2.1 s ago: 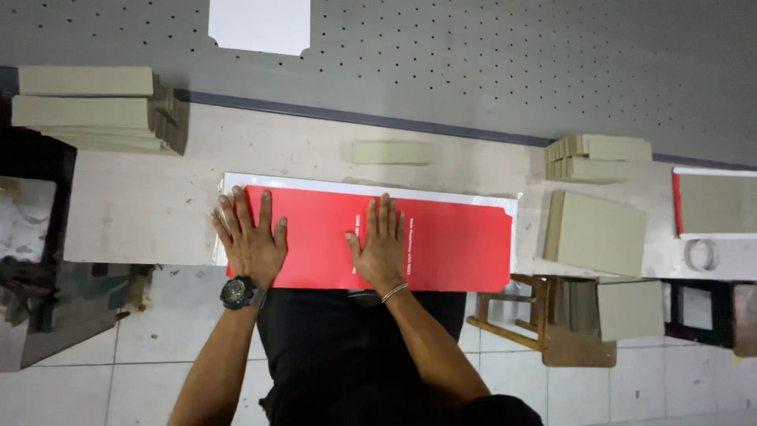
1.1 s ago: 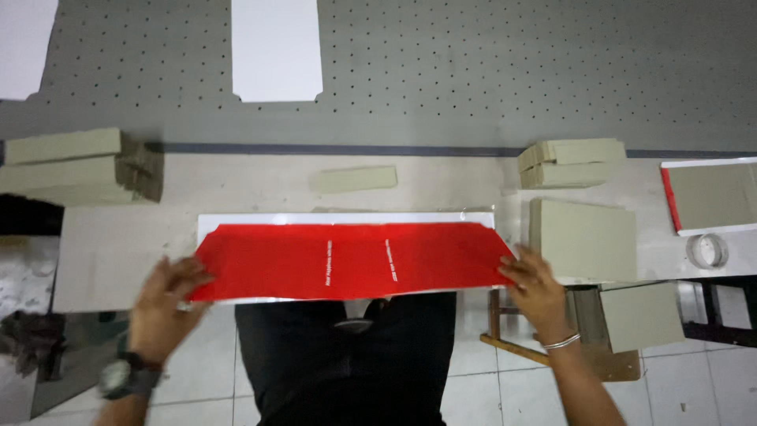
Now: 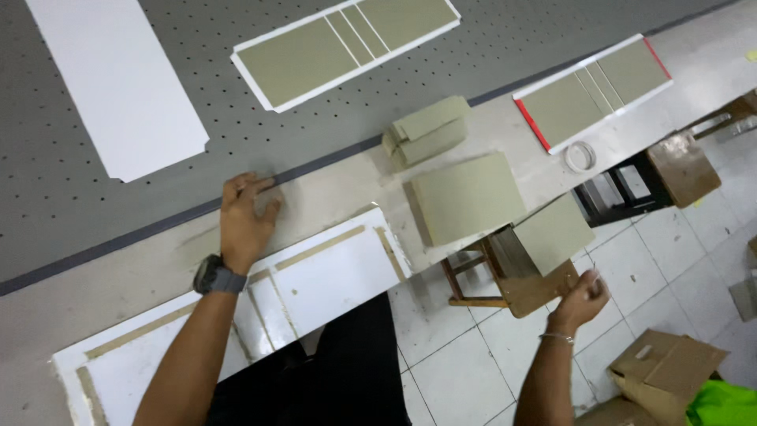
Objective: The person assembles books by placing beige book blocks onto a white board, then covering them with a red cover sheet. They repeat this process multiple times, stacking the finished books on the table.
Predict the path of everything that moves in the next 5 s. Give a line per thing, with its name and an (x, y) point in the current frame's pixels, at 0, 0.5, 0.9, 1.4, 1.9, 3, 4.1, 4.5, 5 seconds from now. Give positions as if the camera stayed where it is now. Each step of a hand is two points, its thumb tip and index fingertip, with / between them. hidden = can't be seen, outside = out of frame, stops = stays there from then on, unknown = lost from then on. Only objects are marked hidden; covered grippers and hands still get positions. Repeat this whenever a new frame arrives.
stack of beige boards: (551, 234) (551, 234) (555, 239) (552, 239) (567, 247) hidden outside outside outside
left hand: (280, 207)/(269, 195) (427, 298)/(432, 280) (549, 261)/(525, 245) (552, 240)/(511, 235) (556, 311)/(542, 305) (183, 256)/(172, 249) (175, 249)/(167, 246) (177, 248)/(165, 244) (141, 247)/(119, 242)
right hand: (597, 267)/(604, 279) (551, 257)/(551, 278) (556, 258)/(554, 280) (555, 261)/(533, 277) (583, 257)/(570, 278) unknown

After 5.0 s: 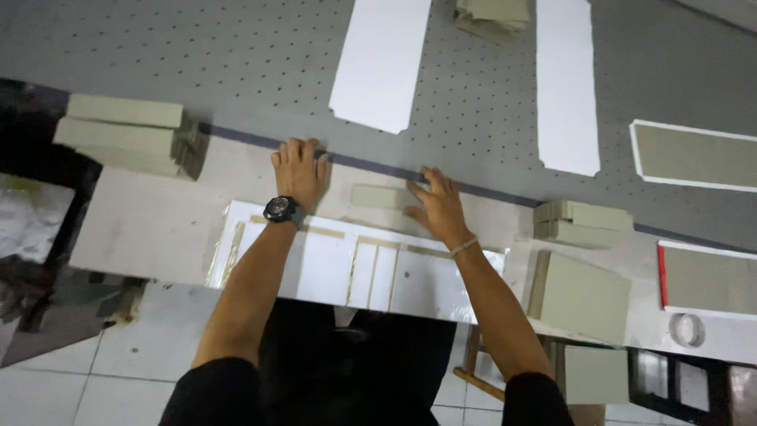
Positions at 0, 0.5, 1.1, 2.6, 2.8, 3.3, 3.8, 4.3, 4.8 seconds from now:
narrow beige spine strip: (384, 196) (382, 244) (355, 294) (357, 288) (357, 287) (358, 285) (360, 286) (367, 286) (367, 286)
narrow beige spine strip: hidden (379, 204) (379, 204) (406, 252) (381, 301) (377, 293) (379, 286) (386, 290) (386, 290)
left hand: (331, 165)/(319, 152) (343, 266)/(338, 237) (356, 314)/(360, 274) (367, 315)/(367, 263) (368, 305)/(366, 264) (380, 309)/(382, 278) (378, 297)/(385, 268) (473, 328)/(488, 307) (560, 411)/(566, 398)
right hand: (402, 218)/(406, 191) (392, 272)/(391, 271) (359, 330)/(360, 329) (412, 270)/(419, 267) (391, 310)/(396, 310) (377, 315)/(383, 302) (370, 312)/(384, 291) (514, 377)/(536, 377) (606, 421)/(585, 425)

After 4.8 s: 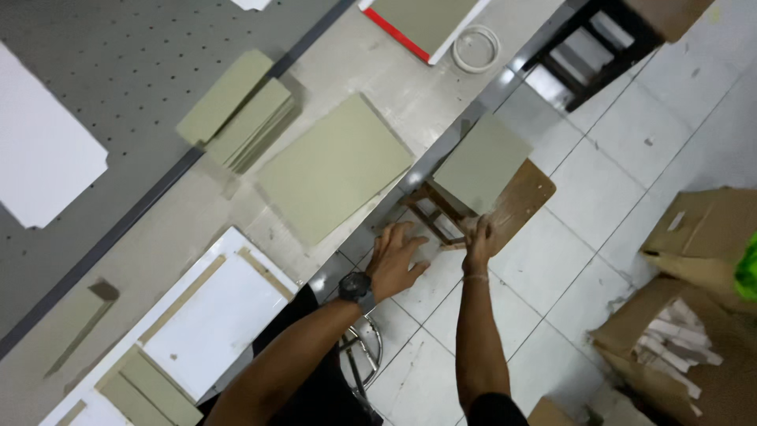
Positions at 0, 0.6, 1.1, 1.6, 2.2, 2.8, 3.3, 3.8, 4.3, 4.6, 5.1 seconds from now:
stack of beige boards: (483, 164) (485, 166) (486, 171) (472, 204) (491, 236) (374, 163) (365, 149) (360, 132) stops
left hand: (429, 266)/(429, 244) (461, 165)/(432, 176) (468, 177)/(436, 181) (473, 219)/(422, 198) (458, 282)/(405, 233) (275, 202)/(269, 188) (232, 195)/(218, 177) (79, 355)/(38, 339) (132, 300)/(89, 282) (113, 275)/(73, 261) outside
right hand: (489, 211)/(494, 221) (484, 189)/(496, 204) (487, 191)/(500, 206) (476, 238)/(468, 230) (474, 303)/(474, 275) (327, 243)/(380, 245) (343, 228)/(361, 229) (313, 236)/(363, 225) (195, 79)/(218, 26) (214, 142)/(201, 110) outside

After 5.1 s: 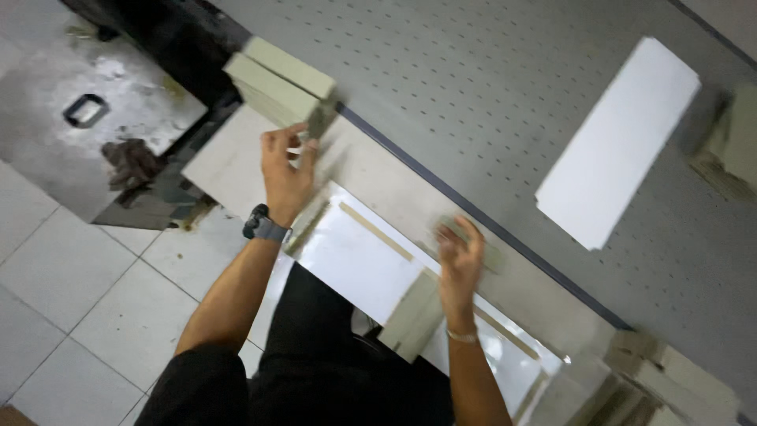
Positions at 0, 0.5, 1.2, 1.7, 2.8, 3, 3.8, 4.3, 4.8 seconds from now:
stack of narrow beige strips: (272, 92) (267, 95) (334, 157) (415, 171) stops
beige cover board: outside outside outside outside outside outside outside (486, 412) (479, 352)
beige cover board: hidden hidden hidden hidden hidden hidden outside (559, 312) (342, 249)
left hand: (313, 151)/(305, 133) (241, 71)/(238, 96) (313, 134)/(289, 146) (402, 160)/(368, 160) (552, 303)/(566, 273) (616, 402)/(656, 388) outside (485, 332)/(495, 314) (330, 297)/(320, 284)
right hand: (444, 249)/(459, 228) (301, 111)/(355, 126) (357, 166)/(413, 170) (452, 194)/(496, 182) outside outside outside outside (465, 389)/(463, 407)

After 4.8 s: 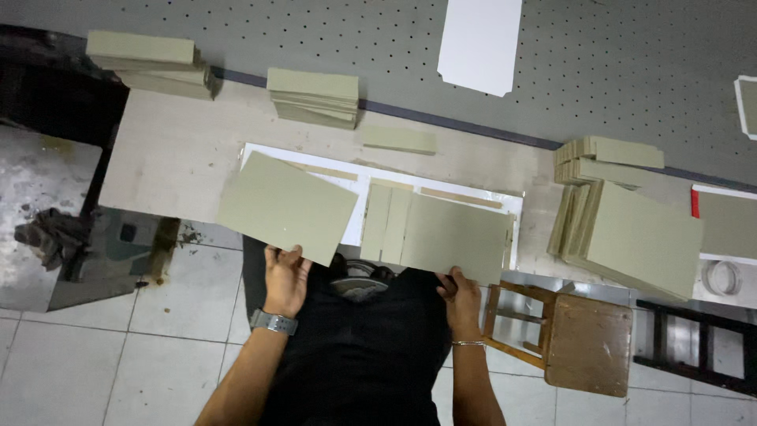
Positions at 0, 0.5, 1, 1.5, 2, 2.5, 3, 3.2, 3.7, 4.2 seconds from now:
beige cover board: (287, 208) (297, 213) (305, 215) (305, 215) (307, 212) (306, 212) (310, 208) (307, 211) stops
red cover sheet with white back: (480, 45) (480, 45) (480, 45) (480, 45) (480, 45) (480, 45) (480, 45) (480, 45) (497, 3) outside
left hand: (300, 256)/(285, 249) (312, 255)/(302, 262) (326, 254)/(317, 261) (330, 261)/(327, 270) (357, 223)/(359, 194) (359, 225)/(364, 196) (383, 235)/(386, 200) (382, 236)/(384, 202) (378, 224)/(385, 194) (377, 218)/(382, 185)
right hand: (455, 274)/(460, 288) (460, 275)/(463, 284) (444, 282)/(447, 281) (422, 235)/(435, 218) (416, 230)/(426, 205) (414, 232)/(437, 204) (452, 161)/(485, 134) (451, 123)/(480, 86) (446, 90)/(476, 57) (523, 61)/(532, 36)

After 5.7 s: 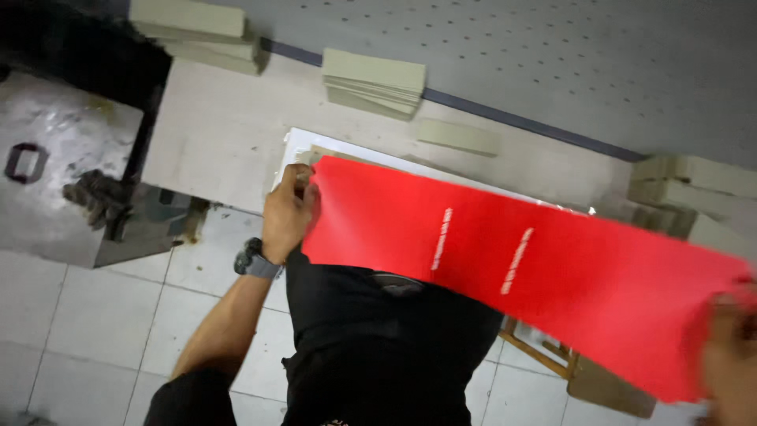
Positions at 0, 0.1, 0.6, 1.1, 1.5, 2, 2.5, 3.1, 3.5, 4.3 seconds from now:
red cover sheet with white back: (485, 251) (455, 258) (430, 238) (430, 232) (433, 230) (436, 231) (431, 230) (433, 233) (434, 236) (427, 236)
left hand: (312, 195)/(311, 178) (294, 196)/(307, 176) (287, 185)/(305, 161) (291, 184)/(306, 157) (283, 178)/(302, 156) (283, 179)/(302, 158) (299, 175)/(303, 156) (335, 193)/(317, 163) stops
right hand: (732, 306)/(736, 302) (657, 298)/(660, 283) (595, 270)/(596, 258) (584, 260)/(588, 250) (565, 252)/(570, 239) (563, 251)/(570, 236) (556, 244)/(582, 236) (354, 210)/(377, 179) (518, 243)/(555, 228) (390, 216)/(427, 186)

